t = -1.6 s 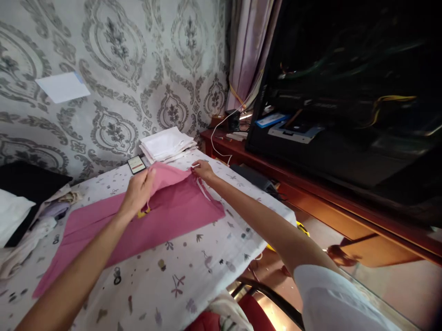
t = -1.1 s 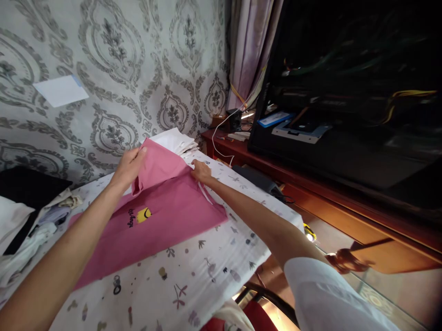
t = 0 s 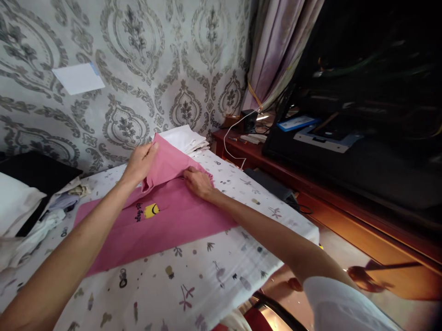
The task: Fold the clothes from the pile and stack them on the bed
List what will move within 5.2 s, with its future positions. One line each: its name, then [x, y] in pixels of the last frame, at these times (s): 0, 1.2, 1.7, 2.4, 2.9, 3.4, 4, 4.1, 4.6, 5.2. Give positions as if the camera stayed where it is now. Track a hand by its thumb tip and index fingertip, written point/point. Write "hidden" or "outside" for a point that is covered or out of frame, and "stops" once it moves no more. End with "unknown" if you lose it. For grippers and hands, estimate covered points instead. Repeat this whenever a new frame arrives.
pink T-shirt: [155, 216] [146, 222] [144, 222] [148, 220] [153, 219] [154, 220] [161, 215] [162, 217] [152, 219] [146, 218]
left hand: [157, 144]/[148, 157] [193, 231]/[200, 221] [192, 235]/[201, 227] [160, 222]/[165, 217] [143, 214]/[147, 211] [73, 222]/[86, 217] [106, 202]/[102, 196] [96, 203]/[92, 198] [118, 200]/[120, 195] [175, 216]/[179, 206]
right hand: [188, 180]/[183, 182] [207, 169]/[204, 162] [207, 173]/[204, 174] [187, 196]/[182, 191] [173, 201]/[172, 197] [142, 208]/[142, 206] [154, 197]/[152, 190] [154, 195]/[152, 189] [210, 173]/[208, 179] [204, 173]/[203, 173]

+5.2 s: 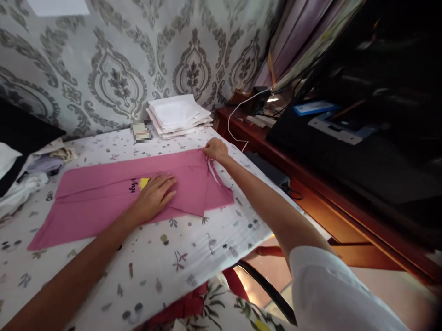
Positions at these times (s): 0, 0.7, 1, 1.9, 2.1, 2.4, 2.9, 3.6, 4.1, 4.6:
pink T-shirt: [142, 191] [140, 193] [140, 193] [147, 191] [149, 192] [148, 193] [155, 194] [157, 192] stops
left hand: [174, 192]/[177, 182] [175, 197]/[180, 186] [176, 197]/[180, 186] [127, 174]/[127, 165] [104, 173]/[104, 165] [88, 169]/[87, 163] [123, 191]/[123, 181] [92, 179]/[91, 179] [65, 179]/[62, 180] [117, 173]/[114, 163]
right hand: [205, 151]/[204, 152] [205, 148]/[203, 150] [206, 145]/[202, 145] [196, 159]/[193, 152] [187, 177]/[188, 165] [189, 168]/[187, 160] [187, 159]/[188, 154] stops

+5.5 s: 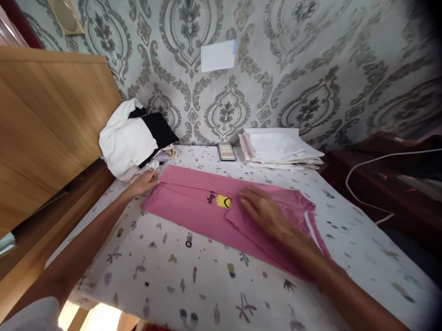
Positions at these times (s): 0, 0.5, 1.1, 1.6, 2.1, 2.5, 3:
pink T-shirt: [228, 211] [234, 214] [241, 214] [252, 218] stops
left hand: [160, 179]/[160, 177] [171, 167]/[166, 170] [185, 162]/[183, 159] [225, 181]/[225, 175] [228, 180]/[227, 179] [227, 191]/[224, 190] [224, 188]/[226, 191]
right hand: [243, 198]/[237, 196] [146, 212]/[149, 204] [170, 207]/[170, 203] [212, 228]/[216, 223] [215, 223]/[217, 222] [216, 226]/[213, 216] [223, 230]/[222, 216]

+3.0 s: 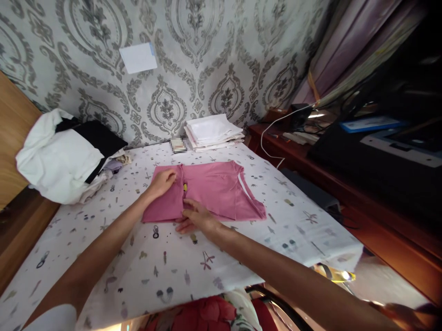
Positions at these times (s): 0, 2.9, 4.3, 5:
pink T-shirt: [204, 192] [229, 189] stops
left hand: [177, 175]/[180, 178] [240, 172]/[231, 165] [210, 173]/[207, 165] [216, 198]/[213, 190]

